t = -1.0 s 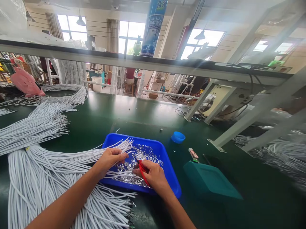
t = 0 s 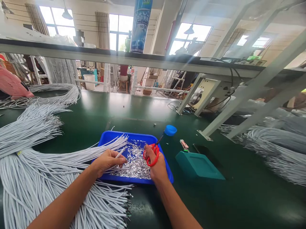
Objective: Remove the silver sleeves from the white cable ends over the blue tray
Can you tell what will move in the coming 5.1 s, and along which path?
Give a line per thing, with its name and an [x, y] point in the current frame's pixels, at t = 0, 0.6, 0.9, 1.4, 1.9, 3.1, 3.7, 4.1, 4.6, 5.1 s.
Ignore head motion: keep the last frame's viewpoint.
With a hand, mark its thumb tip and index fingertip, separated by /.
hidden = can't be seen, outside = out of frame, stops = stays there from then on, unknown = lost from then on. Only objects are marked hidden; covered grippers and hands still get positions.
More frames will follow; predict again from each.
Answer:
red-handled scissors: [153, 151] [137, 164] [135, 165] [138, 164] [137, 163] [130, 165] [144, 158] [154, 153] [138, 163] [137, 165]
bundle of white cables: [67, 163] [69, 161] [69, 162] [69, 162] [69, 162] hidden [126, 142] [106, 148] [71, 160] [67, 165]
left hand: [127, 159]/[125, 163] [124, 152]/[121, 150] [125, 153]/[121, 152] [123, 148]/[122, 153] [128, 155]/[123, 160] unknown
right hand: [145, 146]/[145, 155] [129, 159]/[132, 163] [128, 162]/[133, 168] [129, 160]/[138, 169] [131, 158]/[129, 162] [126, 166]/[137, 170] unknown

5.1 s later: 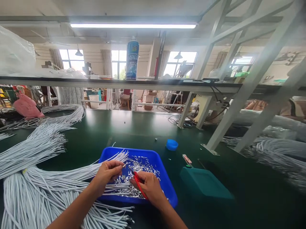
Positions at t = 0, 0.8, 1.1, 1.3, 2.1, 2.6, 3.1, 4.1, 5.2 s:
red-handled scissors: [137, 181] [136, 180] [136, 183] [135, 183] [143, 176] [153, 168] [150, 169] [146, 174] [142, 174]
bundle of white cables: [69, 179] [70, 178] [70, 179] [71, 179] [80, 180] [80, 185] [71, 193] [65, 181] [70, 180]
left hand: [125, 166]/[125, 166] [126, 168]/[125, 168] [126, 168]/[125, 169] [125, 168]/[125, 173] [131, 181]/[127, 181] [129, 180]/[131, 170] [107, 210]/[112, 192] [111, 160]/[114, 147] [126, 175]/[118, 178]
right hand: [133, 178]/[143, 185] [130, 178]/[138, 187] [131, 178]/[140, 188] [131, 178]/[138, 188] [135, 171]/[137, 180] [148, 160]/[150, 172] [143, 165]/[147, 175] [139, 167]/[144, 177] [132, 172]/[131, 171]

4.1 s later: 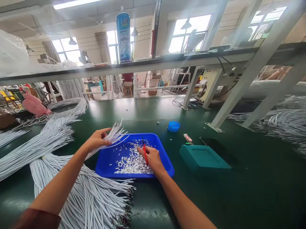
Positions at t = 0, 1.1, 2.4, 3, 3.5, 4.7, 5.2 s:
red-handled scissors: [145, 153] [141, 153] [135, 161] [137, 153] [135, 155] [138, 154] [135, 160]
left hand: [113, 144]/[114, 133] [126, 154]/[120, 158] [124, 149]/[124, 150] [124, 151]/[124, 154] [125, 156]/[125, 156] [126, 153]/[126, 152] [124, 148]/[125, 149]
right hand: [138, 148]/[143, 156] [131, 152]/[131, 152] [130, 158]/[140, 164] [128, 150]/[128, 152] [129, 150]/[132, 154] [130, 152]/[131, 154] [127, 158]/[139, 164]

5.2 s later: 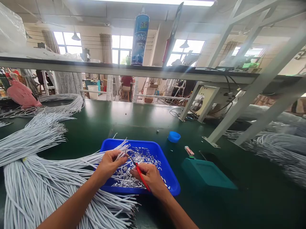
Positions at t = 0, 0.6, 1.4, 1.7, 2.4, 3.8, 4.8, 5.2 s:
red-handled scissors: [139, 172] [138, 174] [143, 168] [161, 157] [139, 172] [151, 161] [139, 172] [139, 173]
left hand: [129, 157]/[129, 158] [129, 158]/[127, 165] [132, 167]/[127, 170] [131, 168]/[127, 170] [126, 158]/[125, 161] [130, 164]/[125, 167] [127, 158]/[127, 158] [128, 158]/[127, 159]
right hand: [131, 169]/[144, 178] [129, 171]/[139, 179] [135, 164]/[137, 171] [151, 153]/[153, 161] [131, 171]/[144, 178] [142, 156]/[143, 165] [131, 169]/[144, 178] [130, 170]/[138, 179]

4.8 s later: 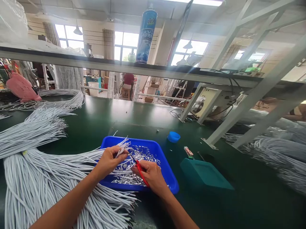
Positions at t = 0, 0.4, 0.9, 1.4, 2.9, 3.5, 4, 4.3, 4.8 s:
red-handled scissors: [139, 169] [139, 170] [145, 164] [163, 157] [144, 166] [149, 163] [149, 165] [137, 174] [150, 165]
left hand: [129, 155]/[128, 156] [129, 155]/[128, 156] [131, 159]/[127, 164] [130, 157]/[130, 159] [135, 154]/[133, 152] [135, 157]/[133, 161] [137, 164]/[134, 166] [137, 165]/[133, 169] [134, 167]/[133, 164]
right hand: [132, 166]/[144, 175] [131, 167]/[138, 176] [135, 161]/[134, 162] [155, 149]/[154, 156] [138, 165]/[150, 172] [139, 160]/[137, 162] [140, 161]/[142, 167] [139, 164]/[141, 170] [140, 158]/[141, 163]

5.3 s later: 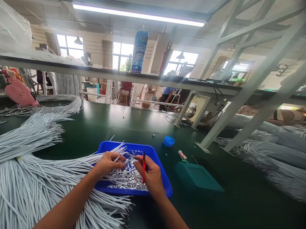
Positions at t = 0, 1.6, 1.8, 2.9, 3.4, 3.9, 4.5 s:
red-handled scissors: [144, 167] [135, 173] [135, 173] hidden hidden [140, 165] [136, 168]
bundle of white cables: [65, 169] [66, 168] [67, 168] hidden hidden [57, 178] [65, 168]
left hand: [127, 166]/[126, 161] [125, 158]/[123, 157] [125, 159]/[124, 158] unknown
right hand: [134, 162]/[134, 159] [129, 170]/[136, 178] [129, 170]/[138, 179] unknown

